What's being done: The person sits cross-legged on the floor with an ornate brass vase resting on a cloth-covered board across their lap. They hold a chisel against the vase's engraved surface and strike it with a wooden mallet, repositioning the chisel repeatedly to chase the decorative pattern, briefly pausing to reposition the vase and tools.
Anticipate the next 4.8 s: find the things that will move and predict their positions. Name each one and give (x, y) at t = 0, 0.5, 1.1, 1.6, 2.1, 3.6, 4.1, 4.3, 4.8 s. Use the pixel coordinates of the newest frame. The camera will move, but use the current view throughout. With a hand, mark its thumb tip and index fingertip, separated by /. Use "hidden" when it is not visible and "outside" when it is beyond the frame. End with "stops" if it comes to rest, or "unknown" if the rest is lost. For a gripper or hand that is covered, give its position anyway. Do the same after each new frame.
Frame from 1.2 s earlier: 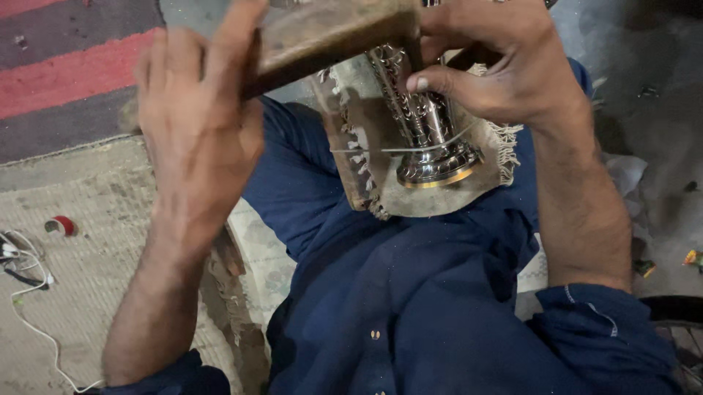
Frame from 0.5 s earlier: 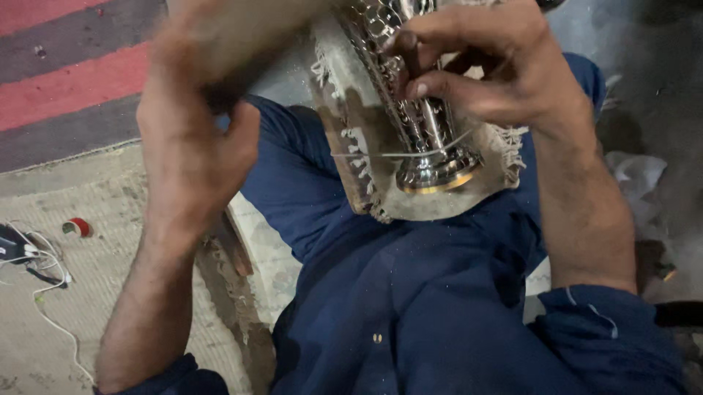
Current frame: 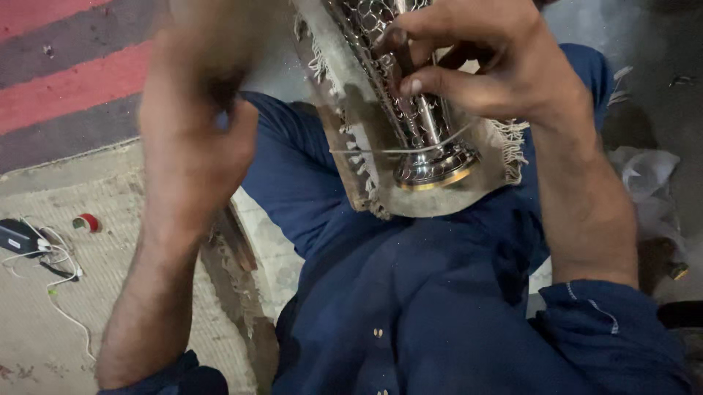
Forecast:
wooden mallet stick: (223, 44) (213, 70) (160, 116) (269, 62) (287, 54) (307, 48) (284, 43) (218, 60) (303, 94)
small metal chisel: (400, 53) (400, 59) (425, 48) (404, 55) (402, 58) (419, 66) (421, 55) (413, 57) (414, 64)
left hand: (237, 105)/(211, 18) (246, 114)/(220, 55) (291, 129)/(244, 77) (260, 125)/(233, 66) (249, 114)/(235, 24) (229, 96)/(220, 31) (220, 92)/(239, 12) (246, 112)/(203, 25) (253, 118)/(236, 54)
right hand: (412, 77)/(404, 38) (412, 83)/(404, 37) (428, 68)/(435, 45) (424, 86)/(411, 30) (425, 87)/(417, 35) (427, 82)/(419, 47) (428, 79)/(414, 31) (430, 82)/(408, 45) (434, 92)/(405, 56)

